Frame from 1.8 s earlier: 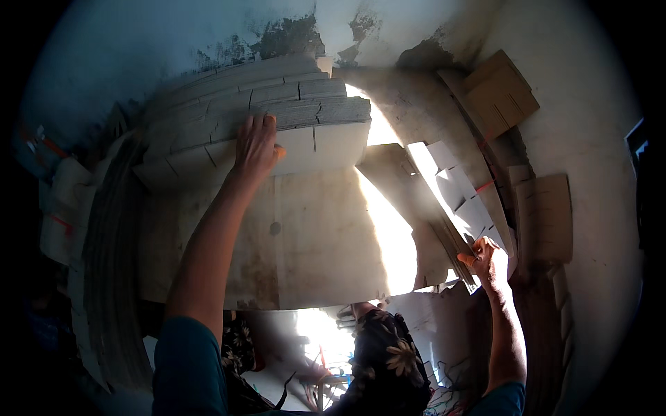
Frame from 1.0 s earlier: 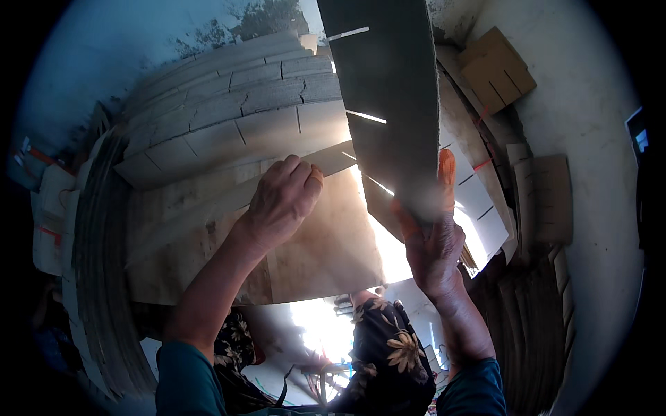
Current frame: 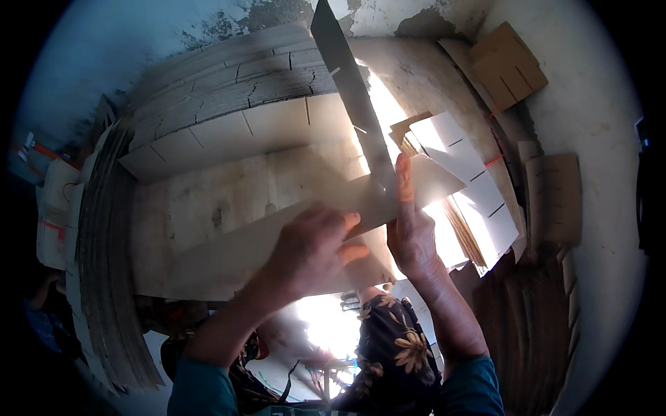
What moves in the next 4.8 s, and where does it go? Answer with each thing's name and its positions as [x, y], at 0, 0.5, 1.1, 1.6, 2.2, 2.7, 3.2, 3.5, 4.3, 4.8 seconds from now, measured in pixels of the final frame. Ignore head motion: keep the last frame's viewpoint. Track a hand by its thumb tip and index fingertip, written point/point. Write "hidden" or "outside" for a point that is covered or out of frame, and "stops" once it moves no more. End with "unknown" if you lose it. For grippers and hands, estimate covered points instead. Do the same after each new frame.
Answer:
short slotted cardboard strip: [359, 109] [359, 114] [357, 112] [361, 119] [356, 128] [345, 130] [345, 136] [357, 136] [356, 193] [381, 225]
long slotted cardboard strip: [297, 231] [310, 232] [307, 234] [312, 235] [314, 253] [305, 260] [306, 262] [312, 267] [308, 285] [325, 289]
long slotted cardboard strip: [248, 125] [249, 126] [244, 131] [276, 156] [294, 201] [283, 209] [284, 213] [290, 216] [287, 253] [300, 244]
long slotted cardboard strip: hidden hidden hidden [241, 125] [244, 128] [242, 129] [247, 131] [250, 133] [258, 214] [271, 212]
left hand: [357, 253]/[353, 220] [273, 119]/[269, 94] [291, 136]/[299, 131] [316, 161]/[324, 152] [272, 117]/[263, 89] [275, 113]/[274, 100] [287, 108]/[289, 106] [298, 114]/[300, 107] [302, 184]/[302, 162] [275, 307]/[271, 296]
right hand: [398, 211]/[403, 161] [384, 210]/[406, 169] [384, 214]/[397, 173] [391, 220]/[393, 169] [390, 246]/[390, 199] [381, 248]/[375, 204] [383, 251]/[378, 198] [393, 255]/[389, 203] [415, 258]/[391, 212] [474, 236]/[512, 207]

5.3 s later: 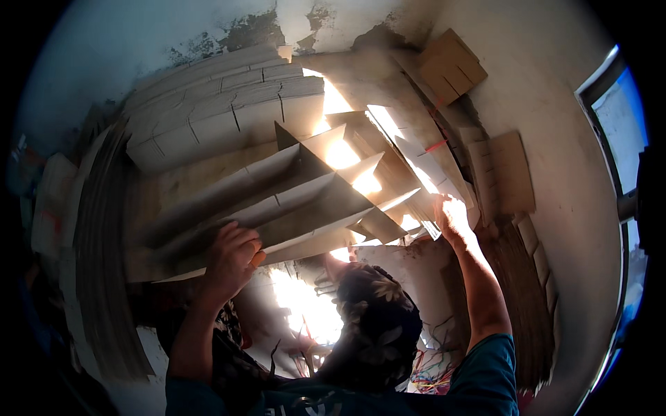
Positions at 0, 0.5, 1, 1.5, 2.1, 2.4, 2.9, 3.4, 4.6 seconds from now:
short slotted cardboard strip: [338, 184] [335, 182] [315, 173] [315, 170] [314, 167] [325, 172] [332, 175] stops
long slotted cardboard strip: [297, 244] [283, 245] [269, 248] [260, 258] [263, 250] [265, 246] [264, 244] [264, 244] [273, 251]
long slotted cardboard strip: [277, 204] [274, 208] [253, 215] [238, 226] [235, 220] [240, 208] [248, 207] [250, 202] [263, 207]
long slotted cardboard strip: [253, 182] [245, 182] [227, 192] [210, 200] [208, 193] [215, 183] [218, 170] [218, 170] [235, 179]
short slotted cardboard strip: [411, 161] [408, 159] [346, 119] [289, 180] [279, 188] [275, 183] [280, 181] [278, 185] [280, 196]
left hand: [260, 257]/[258, 246] [262, 262]/[253, 231] [256, 256]/[254, 244] [261, 258]/[261, 248] [261, 249]/[260, 240] [259, 245]/[258, 237] [233, 207]/[230, 195] [222, 214]/[219, 199] [204, 187]/[199, 171]
right hand: [430, 207]/[439, 204] [429, 212]/[433, 197] [432, 194]/[435, 136] [374, 235]/[350, 186] [347, 223]/[315, 177] [338, 231]/[310, 183] [349, 242]/[319, 201] [338, 251]/[312, 204] [336, 237]/[329, 204]

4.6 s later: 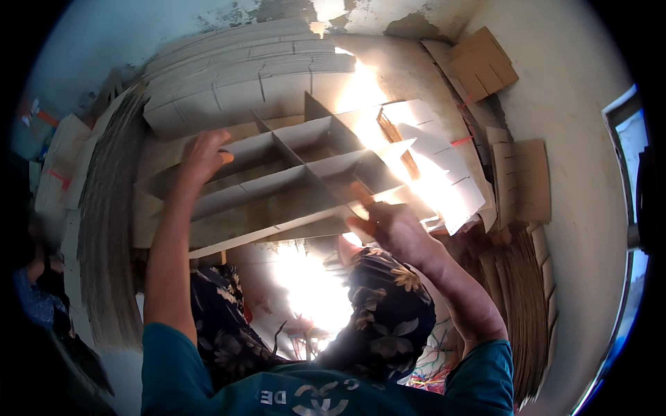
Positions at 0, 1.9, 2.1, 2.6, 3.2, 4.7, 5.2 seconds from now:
short slotted cardboard strip: [364, 154] [317, 146] [317, 146] [317, 146] [317, 146] [350, 172] [331, 174]
long slotted cardboard strip: [291, 227] [270, 233] [271, 233] [273, 231] [274, 230] [275, 225] [276, 225]
long slotted cardboard strip: [286, 180] [235, 193] [235, 193] [235, 193] [235, 193] [263, 186] [254, 190]
long slotted cardboard strip: [260, 148] [217, 165] [217, 165] [217, 165] [217, 165] [236, 160] [218, 167]
short slotted cardboard strip: [307, 170] hidden hidden hidden [304, 169] [303, 174] [290, 179]
short slotted cardboard strip: [437, 161] [270, 160] [267, 159] [269, 158] [266, 185] [262, 185] [269, 185]
short slotted cardboard strip: hidden [408, 171] [408, 171] [408, 171] [408, 171] [440, 149] [467, 98]
left hand: [225, 153]/[223, 137] [266, 232]/[265, 222] [265, 231]/[265, 220] [265, 230]/[266, 220] [265, 227]/[266, 221] [224, 241]/[209, 213] [209, 246]/[198, 222]
right hand: [360, 220]/[357, 185] [322, 225]/[315, 167] [317, 229]/[310, 177] [320, 227]/[311, 181] [311, 235]/[294, 197] [453, 195]/[461, 195] [479, 167]/[489, 141]

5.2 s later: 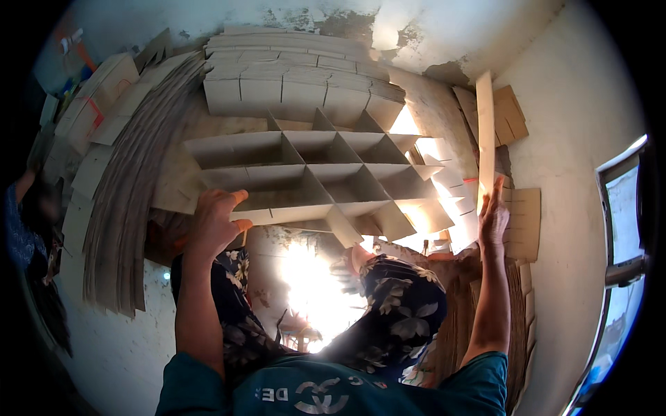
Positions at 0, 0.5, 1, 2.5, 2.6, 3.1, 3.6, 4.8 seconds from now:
short slotted cardboard strip: [406, 168] [377, 152] [369, 156] hidden [386, 170] [395, 187] hidden hidden
long slotted cardboard strip: [317, 213] [278, 215] [272, 217] [302, 209] [302, 209] [299, 209] [290, 205] hidden
long slotted cardboard strip: [307, 177] [256, 180] [248, 179] [290, 180] [293, 180] [296, 200] [287, 195] hidden
long slotted cardboard strip: [289, 147] [233, 150] [218, 151] [267, 146] [269, 145] [291, 192] [282, 192] hidden
short slotted cardboard strip: [360, 170] [337, 150] [333, 155] [350, 166] [354, 166] [360, 193] hidden hidden
short slotted cardboard strip: [310, 179] hidden hidden [311, 172] [313, 173] [318, 198] hidden hidden
short slotted cardboard strip: [486, 140] [247, 144] [231, 159] [244, 172] [248, 171] [250, 182] hidden hidden
left hand: [246, 220]/[243, 194] [247, 218]/[248, 208] [248, 214]/[247, 207] [257, 206]/[254, 174] [260, 202]/[258, 165] [265, 206]/[272, 184] [260, 194]/[263, 184] [264, 172]/[268, 150]
right hand: [484, 198]/[495, 178] [323, 204]/[321, 137] [300, 201]/[294, 138] [331, 142]/[350, 105] [336, 150]/[357, 112] [321, 210]/[322, 162] [346, 198]/[349, 172] [444, 233]/[457, 229]

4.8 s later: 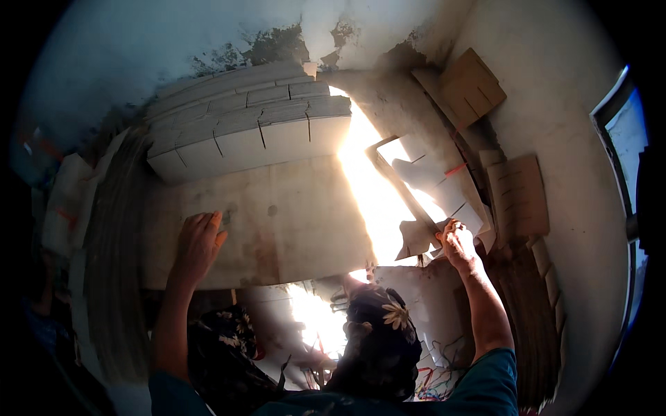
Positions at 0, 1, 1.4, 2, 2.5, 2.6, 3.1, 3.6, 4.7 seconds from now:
short slotted cardboard strip: [432, 187] [378, 118] [353, 109] [347, 108] [353, 112] [353, 114] [356, 119] [339, 127] [336, 131]
long slotted cardboard strip: [255, 146] [248, 148] [250, 154] [256, 162] [260, 168] [260, 170] [261, 165] [286, 202] [301, 229]
long slotted cardboard strip: hidden hidden hidden hidden hidden hidden [262, 137] [262, 137] [265, 151]
left hand: [223, 236]/[218, 213] [265, 131]/[268, 123] [272, 133]/[276, 130] [284, 146]/[289, 141] [290, 156]/[290, 152] [289, 158]/[290, 157] [304, 167]/[306, 169] [314, 196]/[316, 190] [286, 144]/[287, 139]
right hand: [439, 235]/[452, 226] [396, 191]/[418, 146] [365, 171]/[386, 126] [354, 160]/[379, 120] [358, 163]/[383, 123] [359, 165]/[383, 125] [365, 172]/[382, 134] [359, 180]/[365, 144] [356, 192]/[364, 155]

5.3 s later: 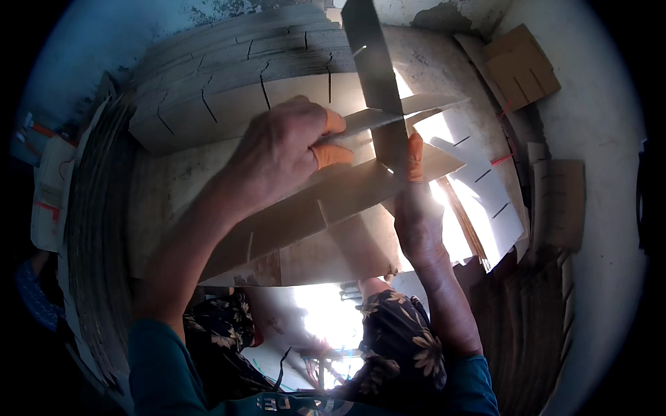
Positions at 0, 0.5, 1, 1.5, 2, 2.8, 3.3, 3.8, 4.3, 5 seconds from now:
short slotted cardboard strip: [382, 99] [374, 116] [373, 118] [380, 147] [374, 189] [383, 204] [384, 203] hidden hidden hidden
long slotted cardboard strip: [317, 208] [318, 231] [314, 247] [321, 263] [319, 267] [317, 270] [302, 268] [286, 276] [282, 281] [272, 283]
long slotted cardboard strip: [302, 140] [308, 180] [302, 197] [306, 220] [311, 225] [296, 227] [293, 229] [263, 238] [249, 244] [248, 243]
long slotted cardboard strip: [255, 102] [258, 106] [258, 111] [271, 126] [278, 194] [266, 198] [256, 205] [233, 218] [222, 227] [225, 220]
short slotted cardboard strip: [479, 182] [479, 182] [479, 182] [479, 182] [479, 182] [481, 170] [479, 167] [369, 158] [343, 178] [334, 192]
left hand: [333, 146]/[331, 125] [290, 86]/[289, 70] [296, 91]/[298, 82] [306, 105]/[311, 97] [304, 262]/[293, 211] [281, 279]/[273, 258] [286, 282]/[274, 253] [279, 277]/[278, 268] [283, 280]/[282, 272] [228, 218]/[212, 198]
right hand: [404, 185]/[415, 141] [400, 220]/[408, 175] [400, 224]/[411, 180] [417, 252]/[425, 196] [419, 247]/[420, 200] [499, 227]/[507, 222] [483, 232]/[498, 220] [439, 287]/[470, 174] [402, 284]/[395, 191] [391, 280]/[373, 207]

